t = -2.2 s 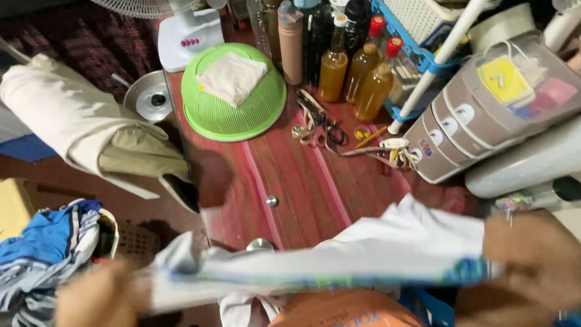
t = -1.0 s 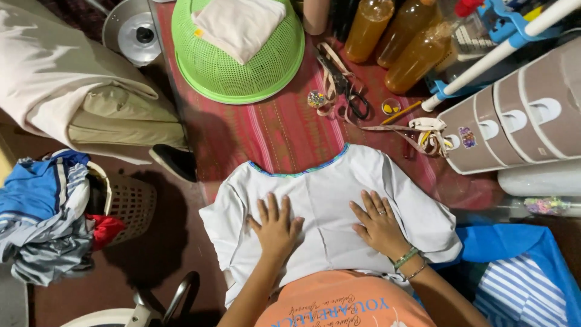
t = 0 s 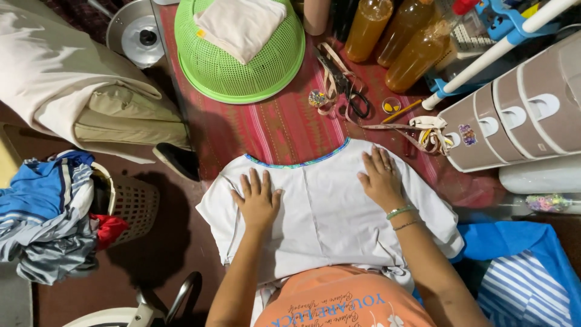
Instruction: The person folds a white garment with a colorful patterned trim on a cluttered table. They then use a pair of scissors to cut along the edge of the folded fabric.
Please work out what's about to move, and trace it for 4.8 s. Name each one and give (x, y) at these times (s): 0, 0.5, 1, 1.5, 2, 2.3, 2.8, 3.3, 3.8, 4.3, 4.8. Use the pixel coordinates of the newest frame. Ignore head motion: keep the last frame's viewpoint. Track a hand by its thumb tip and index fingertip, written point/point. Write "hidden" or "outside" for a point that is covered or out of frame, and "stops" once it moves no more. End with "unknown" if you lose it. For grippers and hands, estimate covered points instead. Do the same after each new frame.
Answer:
white long-sleeved shirt with blue-green trim: (320, 213) (318, 212) (317, 210) (326, 226) (312, 220) (307, 217) (308, 218) (319, 244) (311, 257) (275, 179) (275, 232)
left hand: (278, 191)/(265, 171) (265, 186)/(250, 169) (281, 196)/(265, 177) (278, 197)/(263, 177) (220, 197)/(199, 187) (209, 194)/(196, 190) (224, 208)/(212, 201) (272, 302)/(256, 264) (245, 278)/(248, 261) outside (74, 255)/(31, 217)
right hand: (360, 172)/(364, 153) (361, 177)/(365, 157) (419, 207)/(440, 193) (509, 185)/(520, 181) (404, 181)/(405, 172) (376, 164)/(378, 150) (377, 177)/(381, 168) (388, 276)/(373, 234) (379, 254)/(361, 237) unknown

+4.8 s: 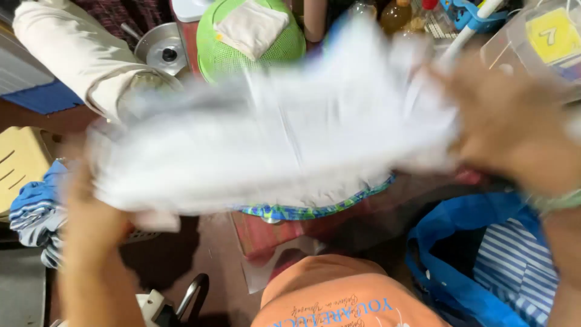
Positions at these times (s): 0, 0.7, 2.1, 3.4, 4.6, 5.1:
white long-sleeved shirt with blue-green trim: (281, 141) (319, 195) (308, 155) (311, 160) (307, 145) (307, 145)
left hand: (125, 169)/(97, 138) (271, 234)/(271, 213) (251, 245)/(259, 244) (262, 203)/(249, 187) (284, 187)/(276, 164) (285, 186)/(277, 161)
right hand: (436, 93)/(414, 68) (382, 200)/(367, 184) (433, 167)/(425, 165) (354, 156)/(356, 136) (370, 122)/(371, 126) (352, 90)/(354, 92)

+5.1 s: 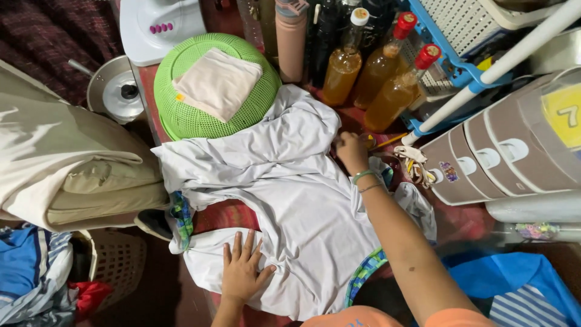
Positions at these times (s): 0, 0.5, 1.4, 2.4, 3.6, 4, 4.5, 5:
white long-sleeved shirt with blue-green trim: (295, 200) (295, 200) (295, 200) (301, 196) (301, 187) (300, 186) (298, 191) (301, 191)
scissors with dark and red handles: (337, 147) (337, 151) (389, 154) (373, 204) (358, 234) stops
left hand: (276, 267)/(264, 237) (276, 266)/(264, 237) (277, 268)/(264, 239) (282, 272)/(261, 252) (167, 323)/(156, 320) outside/(185, 323) outside/(193, 320) (185, 312)/(187, 321)
right hand: (341, 142)/(344, 142) (347, 152)/(345, 152) (397, 161)/(404, 168) (381, 208)/(382, 198) (293, 242)/(293, 237) (274, 274)/(272, 260) (307, 278)/(299, 255) (317, 275)/(308, 251)

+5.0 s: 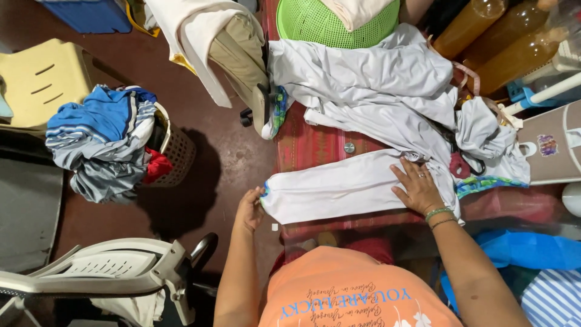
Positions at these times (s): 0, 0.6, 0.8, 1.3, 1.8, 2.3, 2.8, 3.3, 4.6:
left hand: (260, 185)/(260, 193) (269, 196)/(253, 167) (280, 200)/(261, 170) (299, 202)/(285, 172) (288, 205)/(278, 186) (283, 207)/(268, 186) (279, 215)/(276, 197) (309, 216)/(311, 210) (302, 214)/(297, 195)
right hand: (391, 189)/(390, 166) (370, 176)/(373, 165) (306, 191)/(303, 177) (300, 190)/(299, 181) (318, 165)/(316, 160) (321, 165)/(317, 162) (320, 166)/(315, 165) (309, 180)/(303, 178) (328, 174)/(322, 170)

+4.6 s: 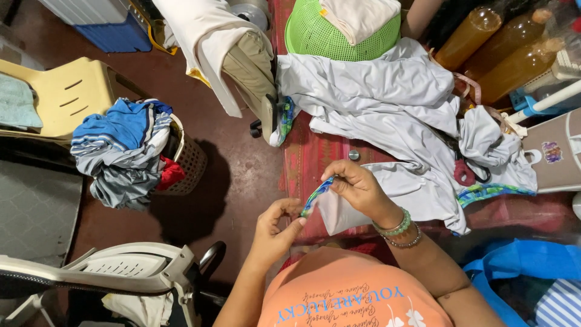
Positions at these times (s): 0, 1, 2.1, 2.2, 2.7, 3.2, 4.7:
left hand: (304, 220)/(300, 202) (300, 222)/(294, 214) (270, 235)/(296, 204) (263, 234)/(281, 203) (227, 230)/(228, 200) (212, 227)/(207, 204) (263, 197)/(254, 179)
right hand: (329, 181)/(323, 177) (357, 173)/(354, 171) (307, 198)/(299, 193) (309, 194)/(303, 191) (367, 167)/(360, 167) (381, 173)/(377, 173) (376, 154)/(379, 141)

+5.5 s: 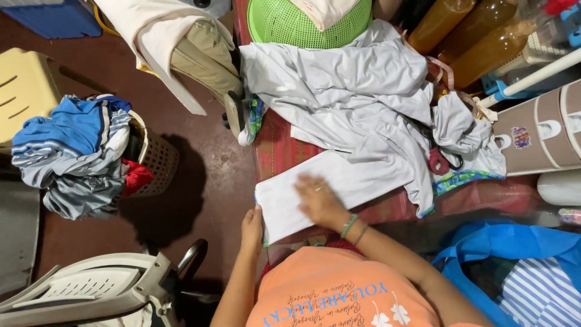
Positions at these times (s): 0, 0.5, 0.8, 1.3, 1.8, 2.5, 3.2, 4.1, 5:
left hand: (256, 204)/(262, 209) (253, 207)/(253, 211) (256, 206)/(258, 203) (258, 198)/(259, 194) (255, 199)/(258, 200) (254, 188)/(256, 190) (252, 174)/(252, 178) (248, 179)/(247, 185) (297, 200)/(282, 178)
right hand: (298, 205)/(294, 184) (337, 168)/(338, 148) (316, 181)/(319, 160) (267, 211)/(266, 203) (263, 212)/(260, 200) (265, 218)/(256, 199) (269, 234)/(257, 213) (339, 162)/(345, 143) (331, 180)/(342, 160)

